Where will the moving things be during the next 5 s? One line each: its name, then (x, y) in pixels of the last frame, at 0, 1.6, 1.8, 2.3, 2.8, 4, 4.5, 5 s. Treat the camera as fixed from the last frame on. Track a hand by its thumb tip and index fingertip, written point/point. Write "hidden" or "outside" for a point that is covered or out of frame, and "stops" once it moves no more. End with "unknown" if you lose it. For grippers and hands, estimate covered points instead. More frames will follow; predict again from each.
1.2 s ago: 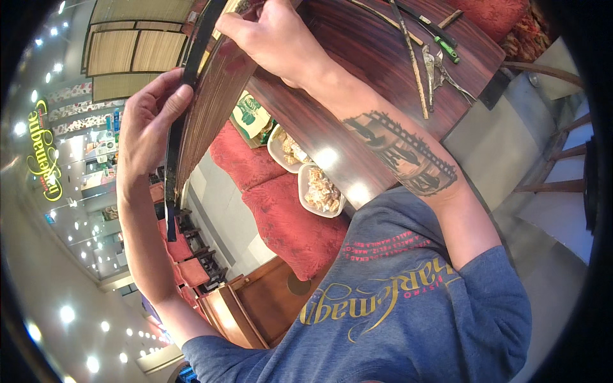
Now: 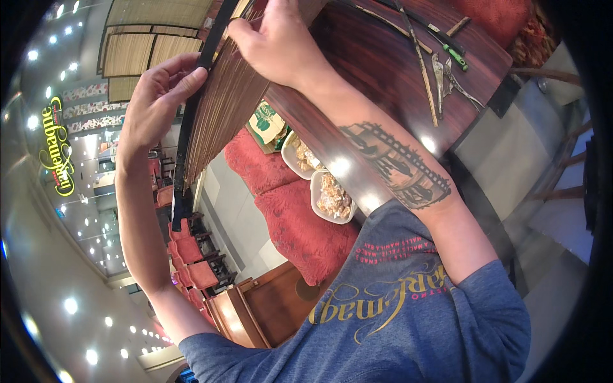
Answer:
bamboo slat mat: (235, 86) (160, 98) (162, 93) (146, 100) (151, 86) (151, 92) (177, 63) (176, 72)
black wooden frame: (211, 46) hidden hidden hidden (103, 109) (109, 110) (141, 48) (144, 52)
left hand: (204, 70)/(210, 62) (123, 95)/(113, 89) (120, 89)/(117, 82) (96, 86)/(109, 81) (99, 76)/(109, 69) (108, 74)/(120, 65) (126, 83)/(137, 79) (128, 92)/(138, 88)
right hand: (236, 21)/outside (128, 53)/(115, 57) (125, 52)/(114, 55) (102, 62)/(89, 66) (130, 47)/(106, 58) (127, 48)/(117, 52) outside outside

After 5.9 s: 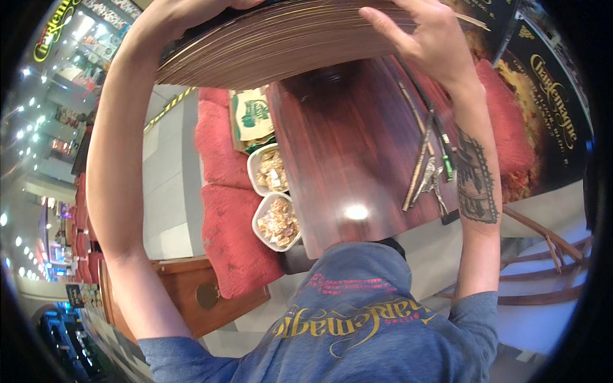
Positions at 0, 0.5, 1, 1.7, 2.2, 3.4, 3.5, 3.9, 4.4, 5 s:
bamboo slat mat: (297, 40) (271, 54) (293, 52) (304, 67) (332, 63) (336, 122) (337, 123) (331, 102) (333, 122) (353, 139)
black wooden frame: (216, 21) (187, 35) (291, 12) (323, 35) (332, 109) (347, 199) (345, 205) (350, 207) (333, 220) (347, 228)
left hand: outside outside (288, 6)/(288, 12) (287, 30)/(285, 28) (306, 128)/(309, 106) (335, 209)/(336, 196) (336, 214)/(337, 201) (347, 216)/(348, 204) (292, 224)/(293, 225) (294, 235)/(294, 234)
right hand: (372, 14)/outside (346, 12)/outside (350, 20)/(344, 13) (354, 59)/(346, 52) (360, 123)/(358, 114) (380, 206)/(378, 194) (386, 221)/(385, 213) (363, 198)/(351, 210) (361, 204)/(352, 218) (424, 219)/(428, 227)

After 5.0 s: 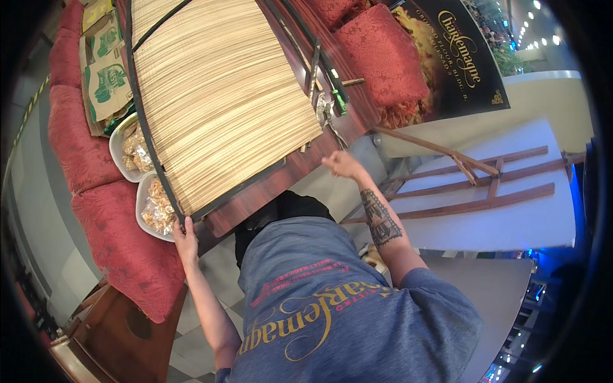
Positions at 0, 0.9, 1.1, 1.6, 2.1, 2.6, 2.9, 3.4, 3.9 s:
bamboo slat mat: (225, 86) (229, 141) stops
black wooden frame: (239, 189) (240, 190) (246, 189) (242, 193) (243, 193) (254, 199) (257, 197) stops
green-handled screwdriver: (337, 99) (344, 98) (356, 99) (262, 153) (260, 156) (265, 162) (260, 161) stops
left hand: (186, 219)/(185, 216) (249, 195)/(246, 198) (242, 189)/(236, 202) (246, 185)/(245, 198) (236, 192)/(239, 201) (247, 203)/(249, 207) (253, 203)/(253, 203) (254, 203)/(255, 204) (255, 204)/(258, 206)
right hand: (323, 158)/(330, 165) (344, 105)/(343, 96) (356, 108)/(350, 100) (266, 157)/(266, 158) (268, 164)/(268, 163) (276, 170)/(269, 169) (272, 165)/(272, 163) (272, 171)/(271, 172) (270, 166)/(270, 166)

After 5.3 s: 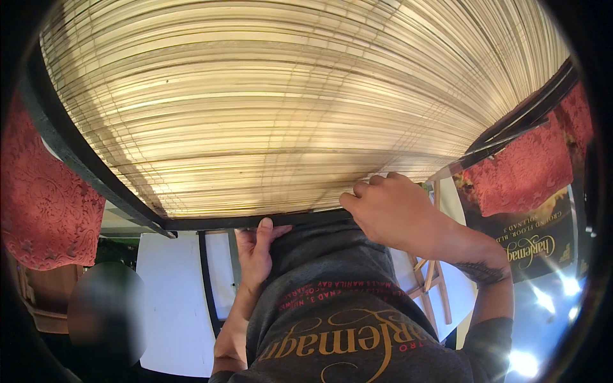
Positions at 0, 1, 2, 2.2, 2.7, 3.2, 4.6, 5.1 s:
black wooden frame: (278, 220) (286, 225) (255, 228) (262, 232) (269, 219) (286, 211) (281, 232) (308, 249)
green-handled screwdriver: (340, 207) (325, 213) (333, 169) (344, 169) (331, 208) (338, 214) (282, 227) (347, 217)
left hand: (263, 220)/(258, 212) (277, 223)/(272, 211) (291, 233)/(280, 220) (298, 230)/(270, 206) (291, 219)/(275, 197) (288, 215)/(268, 195) (294, 238)/(272, 218) (299, 258)/(282, 246)
right hand: (362, 214)/(359, 205) (336, 221)/(339, 215) (302, 226)/(310, 218) (300, 220)/(303, 210) (344, 212)/(346, 204) (329, 222)/(333, 209) (309, 228)/(308, 220) (346, 236)/(346, 209)

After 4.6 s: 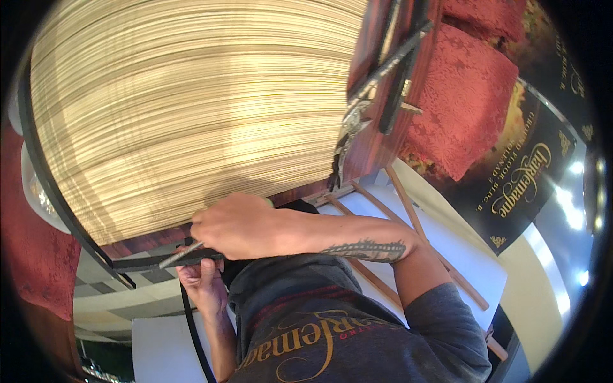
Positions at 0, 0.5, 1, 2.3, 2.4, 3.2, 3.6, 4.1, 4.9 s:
black wooden frame: (196, 257) (222, 268) (205, 296) (193, 271) (197, 274) (287, 335) (350, 375) (289, 276) (246, 292)
green-handled screwdriver: (192, 249) (208, 202) (367, 144) (367, 155) stops
left hand: (207, 260)/(187, 245) (211, 277)/(190, 265) (205, 303)/(180, 297) (227, 289)/(231, 265) (226, 297)/(231, 277) (263, 354)/(234, 364) outside unknown
right hand: (216, 245)/(215, 238) (217, 224)/(206, 196) (355, 147)/(373, 133) (234, 261)/(233, 247) (236, 262)/(236, 249) (308, 375)/(303, 360) outside (371, 266)/(347, 262) (266, 219)/(244, 222)

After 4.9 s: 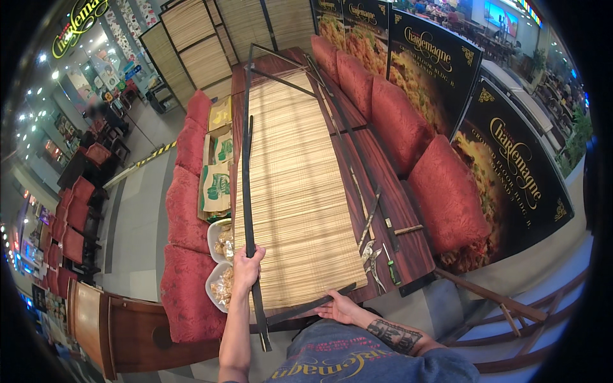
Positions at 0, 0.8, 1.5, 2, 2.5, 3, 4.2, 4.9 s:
black wooden frame: (306, 306) (297, 306) (317, 297) (321, 301) (339, 290) (336, 284) (314, 306) (308, 308)
green-handled screwdriver: (391, 265) (391, 265) (391, 265) (391, 265) (391, 265) (391, 265) (388, 260) (399, 253)
left hand: (264, 248)/(260, 253) (242, 248)/(240, 248) (255, 251)/(256, 253) (256, 251)/(256, 245) (253, 242)/(253, 242) (238, 266)/(253, 258) (255, 300)/(256, 298) (261, 308)/(252, 302)
right hand: (327, 291)/(320, 298) (323, 289)/(316, 308) (335, 293)/(328, 293) (338, 298)/(333, 297) (347, 289)/(344, 287) (340, 280)/(338, 279) (375, 275)/(383, 269) (404, 271)/(406, 260)

